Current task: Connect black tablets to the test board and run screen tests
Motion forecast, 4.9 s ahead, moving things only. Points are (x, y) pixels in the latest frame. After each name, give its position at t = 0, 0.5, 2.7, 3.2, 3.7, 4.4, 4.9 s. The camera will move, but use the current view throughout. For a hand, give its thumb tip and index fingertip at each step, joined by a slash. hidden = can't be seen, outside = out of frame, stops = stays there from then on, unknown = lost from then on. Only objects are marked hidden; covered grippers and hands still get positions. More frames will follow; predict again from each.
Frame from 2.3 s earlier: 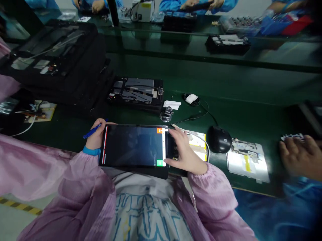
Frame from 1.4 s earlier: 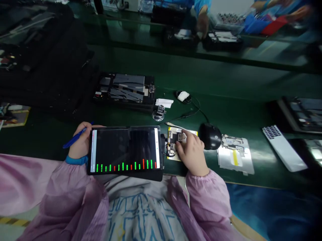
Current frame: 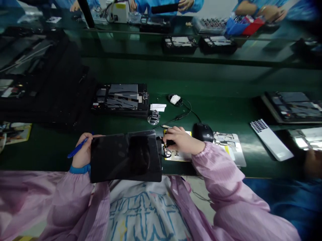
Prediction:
black tablet screen assembly: (125, 157) (125, 156) (113, 167) (128, 165) (128, 164) (130, 162) (131, 160)
blue marker pen: (78, 148) (78, 146) hidden (76, 188) (81, 191) (114, 174) (135, 176)
right hand: (167, 147)/(164, 143) (169, 146)/(166, 142) (153, 158)/(155, 152) (162, 170)/(150, 167) (157, 171)/(144, 160) (157, 134)/(155, 137) (154, 123)/(153, 124)

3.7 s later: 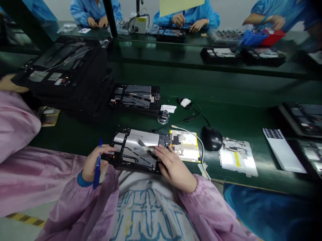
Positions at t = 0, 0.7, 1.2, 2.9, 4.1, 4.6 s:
black tablet screen assembly: (138, 151) (142, 147) (142, 147) (140, 148) (142, 57) (132, 67)
blue marker pen: (98, 165) (125, 157) (142, 164) hidden (108, 122) (107, 123)
left hand: (109, 161)/(108, 156) (142, 156)/(145, 157) (154, 164)/(155, 167) unknown
right hand: (163, 164)/(152, 151) (167, 128)/(164, 132) (164, 120)/(163, 121) (162, 155)/(166, 144) (155, 78)/(159, 79) (149, 84)/(151, 87)

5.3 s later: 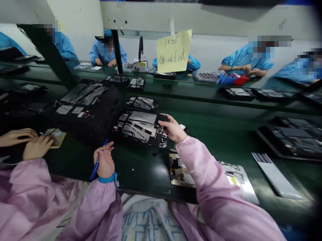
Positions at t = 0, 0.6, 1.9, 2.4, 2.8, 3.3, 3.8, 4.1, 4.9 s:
black tablet screen assembly: (141, 127) (141, 179) (138, 174) (148, 176) (155, 177) (139, 178) (140, 167) (143, 165) (143, 165)
blue marker pen: (99, 161) (101, 176) (98, 175) (98, 176) (97, 177) (102, 169) (108, 164) (150, 165) (171, 157)
left hand: (103, 149)/(105, 149) (115, 169)/(110, 171) (115, 162)/(107, 167) unknown
right hand: (157, 121)/(161, 115) (164, 173)/(168, 160) (172, 188)/(161, 195) unknown

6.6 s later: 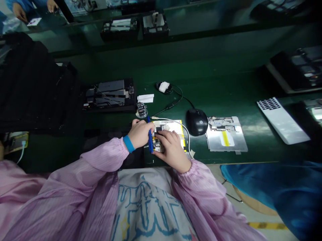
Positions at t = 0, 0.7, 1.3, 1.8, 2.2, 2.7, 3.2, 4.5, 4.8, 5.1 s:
blue marker pen: (150, 135) (148, 131) (151, 145) (149, 142) (150, 141) (150, 142) (150, 142) (149, 141) (149, 141) (89, 139)
left hand: (149, 133)/(151, 135) (153, 130)/(149, 128) (156, 141)/(154, 142) (148, 138)/(150, 141) (148, 139)/(151, 140) (149, 138)/(151, 139) (149, 139)/(151, 140) (147, 140)/(149, 140) (149, 139)/(149, 139) (104, 128)/(95, 131)
right hand: (152, 150)/(154, 136) (163, 142)/(158, 133) (166, 141)/(168, 141) (161, 144)/(157, 140) (160, 145)/(156, 140) (159, 145)/(155, 139) (159, 146)/(155, 139) (157, 145)/(155, 139) stops

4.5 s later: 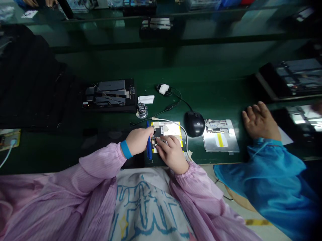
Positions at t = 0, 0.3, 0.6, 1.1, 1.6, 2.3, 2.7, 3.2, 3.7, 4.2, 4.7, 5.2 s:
black tablet screen assembly: (114, 146) (114, 146) (114, 146) (111, 151) (112, 155) (113, 158) (112, 159) (109, 161) (110, 160) (112, 157) (114, 157) (115, 156)
blue marker pen: (149, 141) (149, 141) (91, 138) (77, 144) (63, 150) (68, 151) (68, 151) (64, 152) stops
clear protective film: hidden hidden hidden hidden hidden hidden hidden (110, 161) (105, 162) (129, 155) (141, 166) (108, 183)
left hand: (148, 140)/(150, 140) (150, 139)/(150, 139) (106, 127)/(97, 130) (85, 137)/(78, 137) (76, 140)/(70, 142) (79, 140)/(75, 142) (78, 141)/(75, 143) (74, 141)/(72, 144) (75, 141)/(71, 144) (80, 141)/(73, 145) (80, 141)/(73, 143) (81, 139)/(72, 141)
right hand: (157, 146)/(155, 140) (156, 146)/(155, 139) (156, 144)/(155, 138) (158, 137)/(161, 128) (140, 155)/(140, 143) (118, 178)/(102, 172) (112, 183)/(96, 172) (89, 140)/(92, 137) (91, 150)/(93, 153) (135, 128)/(136, 131) (152, 145)/(150, 145) outside/(82, 215)

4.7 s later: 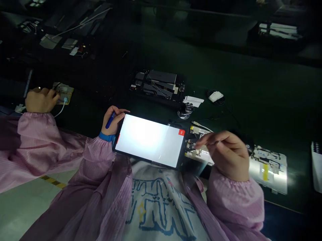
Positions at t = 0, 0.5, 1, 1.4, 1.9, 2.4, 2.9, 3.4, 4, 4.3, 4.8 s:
clear protective film: (194, 161) (157, 163) (211, 145) (213, 131) (190, 143) (149, 150) (147, 162) (150, 138) stops
right hand: (217, 144)/(214, 143) outside/(134, 182) (253, 112)/(231, 119) (258, 89)/(232, 94) (226, 109)/(210, 111) (161, 178)/(151, 153) (138, 230)/(120, 196) (153, 150)/(149, 148) (176, 161)/(172, 139) stops

